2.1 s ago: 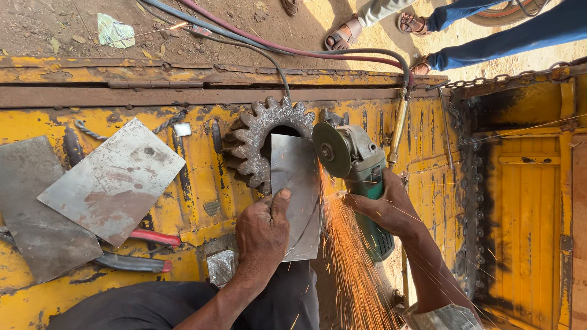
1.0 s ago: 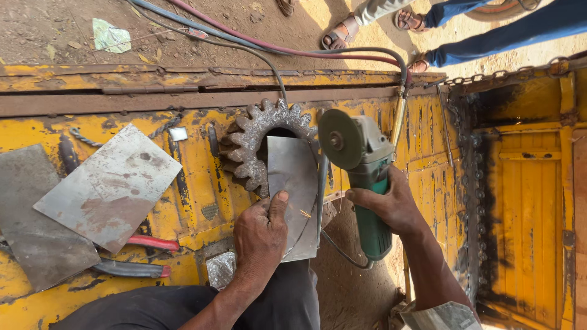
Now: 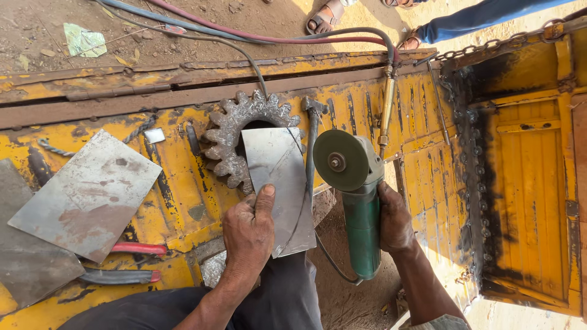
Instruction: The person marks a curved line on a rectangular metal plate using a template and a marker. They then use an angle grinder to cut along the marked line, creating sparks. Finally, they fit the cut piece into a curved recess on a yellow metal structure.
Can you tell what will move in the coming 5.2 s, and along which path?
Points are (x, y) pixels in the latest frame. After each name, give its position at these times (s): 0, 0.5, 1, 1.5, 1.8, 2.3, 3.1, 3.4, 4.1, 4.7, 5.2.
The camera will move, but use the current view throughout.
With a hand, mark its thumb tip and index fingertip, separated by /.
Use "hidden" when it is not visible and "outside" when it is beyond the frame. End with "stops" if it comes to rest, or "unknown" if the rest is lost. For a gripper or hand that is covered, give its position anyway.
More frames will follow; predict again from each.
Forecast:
steel plate with curved cut edge: (279, 188) (278, 185) (279, 186) (283, 187) (281, 186) (283, 184) (246, 174) (232, 174) stops
green angle grinder: (358, 197) (353, 191) (354, 189) (353, 184) (355, 180) (353, 171) (388, 217) (360, 225) (352, 218) (350, 214) (351, 212)
left hand: (269, 187)/(264, 228) (270, 187)/(267, 222) (270, 187)/(270, 220) (270, 186)/(274, 216) (270, 188)/(271, 217) (271, 189)/(266, 202) (261, 194)/(257, 197) (252, 193)/(247, 197) (254, 191)/(256, 206) (249, 188)/(257, 203) (249, 188)/(259, 203)
right hand: (382, 185)/(352, 185) (344, 208)/(347, 184) (342, 207)/(345, 181) (340, 202)/(345, 178) (343, 200)/(348, 175) (341, 190)/(346, 163) (375, 233)/(377, 213) (351, 239)/(356, 221) (343, 234)/(346, 208) (342, 231)/(345, 208) (341, 230)/(346, 210)

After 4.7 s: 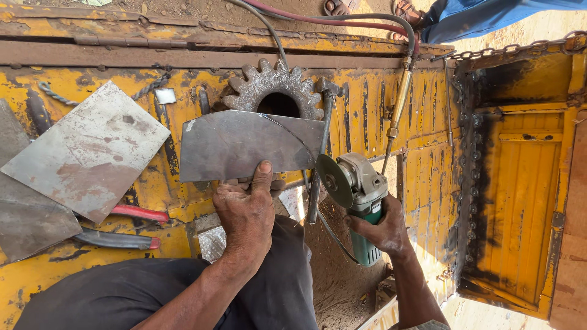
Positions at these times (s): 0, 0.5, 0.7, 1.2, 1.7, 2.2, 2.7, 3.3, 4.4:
steel plate with curved cut edge: (248, 146) (250, 143) (248, 143) (247, 143) (246, 143) (246, 143) (242, 143) (245, 144) (235, 121)
green angle grinder: (361, 204) (362, 203) (361, 200) (361, 193) (359, 184) (357, 175) (353, 160) (343, 142) (396, 120)
left hand: (268, 163)/(273, 180) (268, 163)/(275, 180) (267, 163)/(272, 176) (265, 164)/(267, 179) (264, 166)/(269, 174) (265, 166)/(270, 173) (267, 165)/(267, 169) (270, 166)/(268, 165) (243, 148)/(229, 146)
right hand: (351, 220)/(356, 198) (351, 219)/(356, 200) (350, 217)/(356, 196) (347, 212)/(355, 188) (345, 205)/(352, 183) (344, 197)/(351, 165) (339, 183)/(343, 145) (329, 169)/(334, 127) (402, 118)/(388, 117)

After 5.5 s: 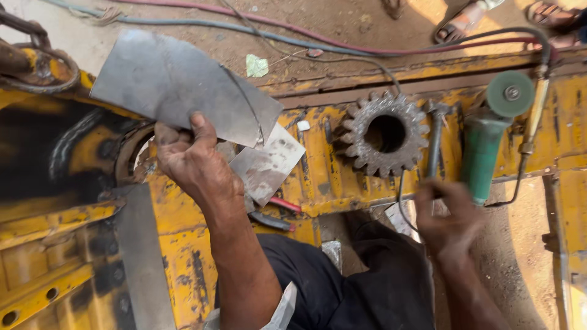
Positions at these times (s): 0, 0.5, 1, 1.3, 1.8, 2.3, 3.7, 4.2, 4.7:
steel plate with curved cut edge: (182, 87) (205, 106) (249, 121) (266, 117) (278, 119) (345, 171) (351, 165) (204, 160) (194, 160)
red and grey handled pliers: (271, 213) (263, 225) (388, 227) (357, 219) (353, 218) (366, 239) (409, 251) (350, 211) (346, 186)
small triangular steel offcut: hidden hidden hidden hidden hidden hidden (400, 215) (299, 204) (296, 175)
left hand: (204, 114)/(186, 106) (203, 121)/(206, 120) (237, 127)/(238, 114) (258, 120)/(261, 115) (266, 125)/(271, 117) (330, 135)/(348, 143) (320, 158)/(334, 161) (204, 172)/(203, 164) (207, 168)/(208, 165)
right hand: (416, 189)/(423, 186) (291, 244)/(280, 216) (374, 251)/(371, 245) (360, 237)/(362, 203) (345, 233)/(355, 211) (354, 243)/(358, 230) (393, 263)/(393, 249) (362, 219)/(364, 207) (356, 196)/(369, 181)

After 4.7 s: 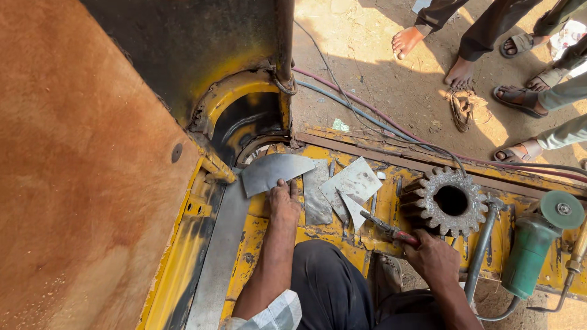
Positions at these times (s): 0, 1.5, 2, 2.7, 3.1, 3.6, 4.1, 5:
steel plate with curved cut edge: (274, 171) (265, 157) (266, 155) (267, 161) (261, 163) stops
red and grey handled pliers: (394, 232) (394, 229) (394, 229) (392, 227) (390, 227) (390, 229) (389, 221) (388, 219)
small triangular steel offcut: (353, 210) (359, 203) (363, 197) (358, 196) (355, 197) (353, 198) (354, 191) (352, 187)
left hand: (282, 180)/(282, 179) (271, 166)/(272, 168) (272, 164)/(273, 165) (279, 169)/(281, 167) (273, 173)/(274, 169) (264, 172)/(271, 165) (270, 171)/(274, 165) (272, 168)/(281, 168)
right hand: (401, 243)/(414, 235) (410, 246)/(418, 240) (402, 244)/(416, 241) (396, 241)/(417, 236) (393, 240)/(416, 237) (390, 241)/(416, 234) (395, 232)/(416, 231) (277, 161)/(278, 165)

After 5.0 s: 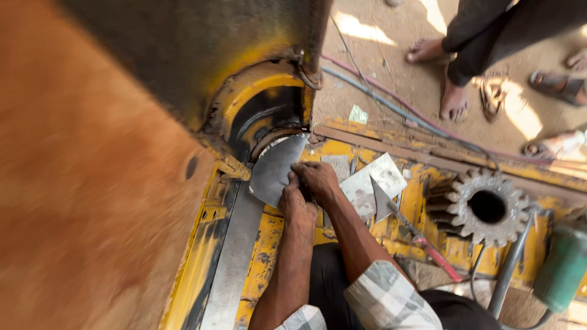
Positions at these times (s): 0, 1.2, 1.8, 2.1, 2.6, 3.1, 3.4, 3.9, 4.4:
steel plate with curved cut edge: (275, 169) (284, 149) (276, 149) (277, 146) (284, 157) (310, 185) (338, 198) (333, 194) (336, 192)
long grey sheet metal strip: (233, 255) (233, 255) (233, 255) (233, 255) (233, 255) (224, 247) (221, 254) (244, 268) (249, 277)
left hand: (290, 172)/(299, 171) (264, 222)/(259, 210) (267, 214)/(250, 201) (274, 213)/(249, 199) (257, 238)/(240, 216) (243, 271)/(227, 245) (257, 225)/(223, 210) (264, 221)/(227, 214) (269, 225)/(236, 215)
right hand: (297, 166)/(297, 170) (293, 151)/(301, 154) (277, 157)/(299, 156) (272, 159)/(300, 155) (283, 163)/(295, 165) (314, 191)/(314, 202) (341, 201)/(339, 209) (336, 197)/(334, 204) (338, 193)/(339, 201)

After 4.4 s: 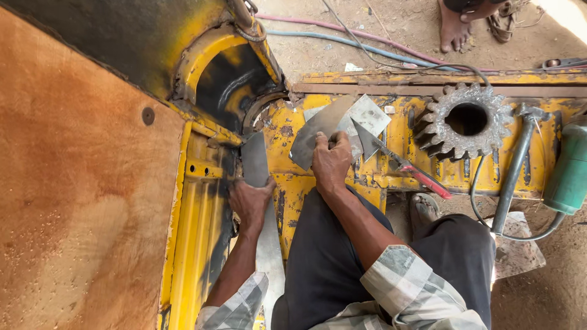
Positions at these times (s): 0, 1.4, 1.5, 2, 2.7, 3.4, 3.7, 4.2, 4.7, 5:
steel plate with curved cut edge: (319, 133) (272, 135) (275, 132) (269, 124) (269, 119) (268, 120) (267, 123) (269, 126) (285, 116) (286, 117)
long grey sheet metal strip: (265, 227) (289, 219) stops
left hand: (276, 184)/(247, 183) (262, 193)/(257, 188) (261, 193)/(257, 189) (262, 193)/(258, 189) (266, 194)/(262, 189) stops
right hand: (320, 133)/(325, 142) (284, 142)/(291, 137) (287, 139)/(294, 134) (276, 132)/(284, 130) (282, 114)/(289, 121) (282, 114)/(288, 119) (283, 116)/(285, 120) (282, 119)/(277, 120) (298, 124)/(298, 123) (299, 122)/(299, 123)

